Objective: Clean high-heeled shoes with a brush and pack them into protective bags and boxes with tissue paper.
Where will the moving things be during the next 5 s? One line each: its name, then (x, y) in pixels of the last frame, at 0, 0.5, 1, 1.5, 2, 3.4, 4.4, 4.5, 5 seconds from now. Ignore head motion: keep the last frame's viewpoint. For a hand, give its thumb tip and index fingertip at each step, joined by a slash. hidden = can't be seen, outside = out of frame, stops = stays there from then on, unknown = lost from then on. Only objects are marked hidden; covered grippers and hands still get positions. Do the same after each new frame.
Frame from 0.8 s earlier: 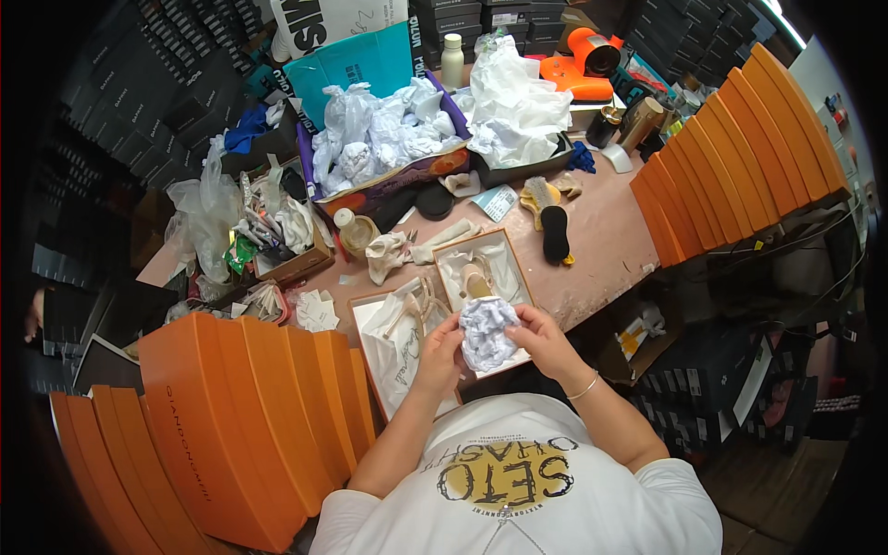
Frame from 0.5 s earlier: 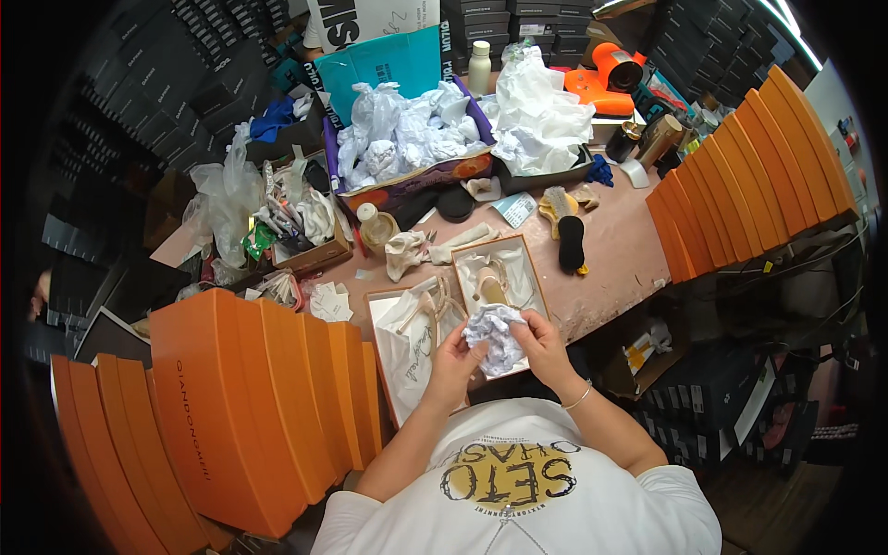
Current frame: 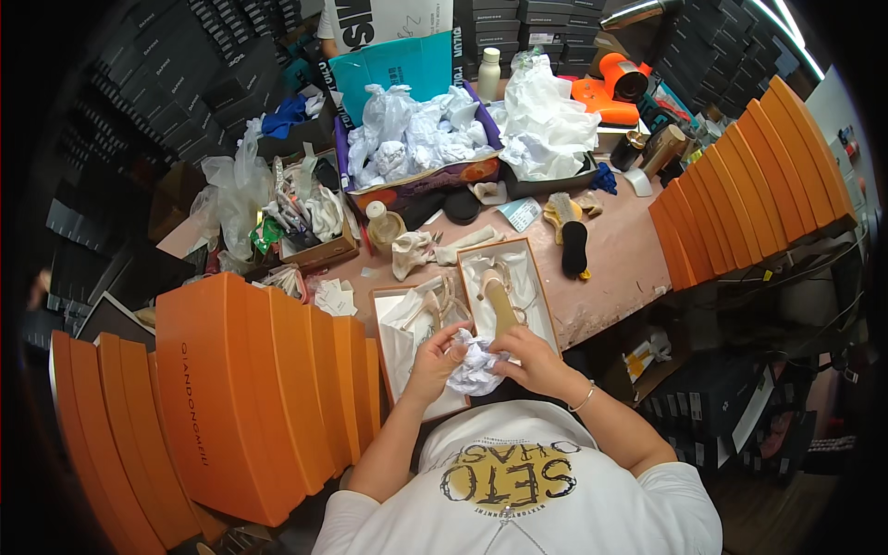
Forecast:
white tissue paper sheet: (475, 365) (486, 357) (499, 352) (494, 332) (502, 343) (459, 332) (479, 314) (471, 318) (429, 339)
white tissue paper sheet: hidden hidden hidden hidden hidden hidden (658, 248) (622, 253) (522, 253)
left hand: (469, 349)/(472, 328) (467, 347)/(463, 331) (470, 367)/(468, 352) (442, 345)/(441, 333) (476, 331)/(475, 318) (383, 313)/(381, 309) (388, 303)/(380, 300) (396, 305)/(381, 295) (363, 336)/(350, 321)
right hand: (498, 363)/(495, 347) (522, 330)/(518, 330) (512, 336)/(509, 324) (545, 313)/(541, 300) (532, 329)/(525, 309) (491, 286)/(496, 271) (704, 239)/(686, 225) (631, 234)/(623, 220) (504, 296)/(511, 296)

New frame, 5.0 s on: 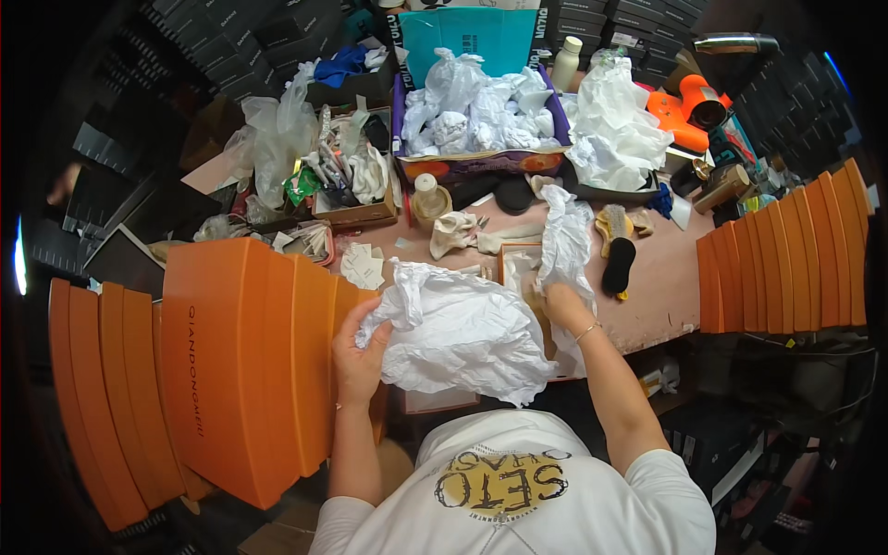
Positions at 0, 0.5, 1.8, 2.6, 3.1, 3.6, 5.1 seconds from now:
white tissue paper sheet: (458, 333) (478, 314) (520, 309) (520, 333) (463, 356) (443, 334) (443, 334)
white tissue paper sheet: (566, 257) (573, 288) (621, 281) (595, 284) (575, 286) (554, 309) (516, 334)
left hand: (390, 321)/(379, 300) (418, 293)/(377, 261) (468, 360)/(469, 351) (473, 344)/(482, 345) (430, 366)/(417, 340) (501, 300)/(521, 299) (472, 306)/(493, 305)
right hand: (539, 297)/(545, 298) (512, 344)/(506, 344) (614, 323)/(644, 299) (503, 371)/(503, 367) (640, 264)/(620, 258) (605, 354)/(594, 366) (552, 316)/(539, 283)

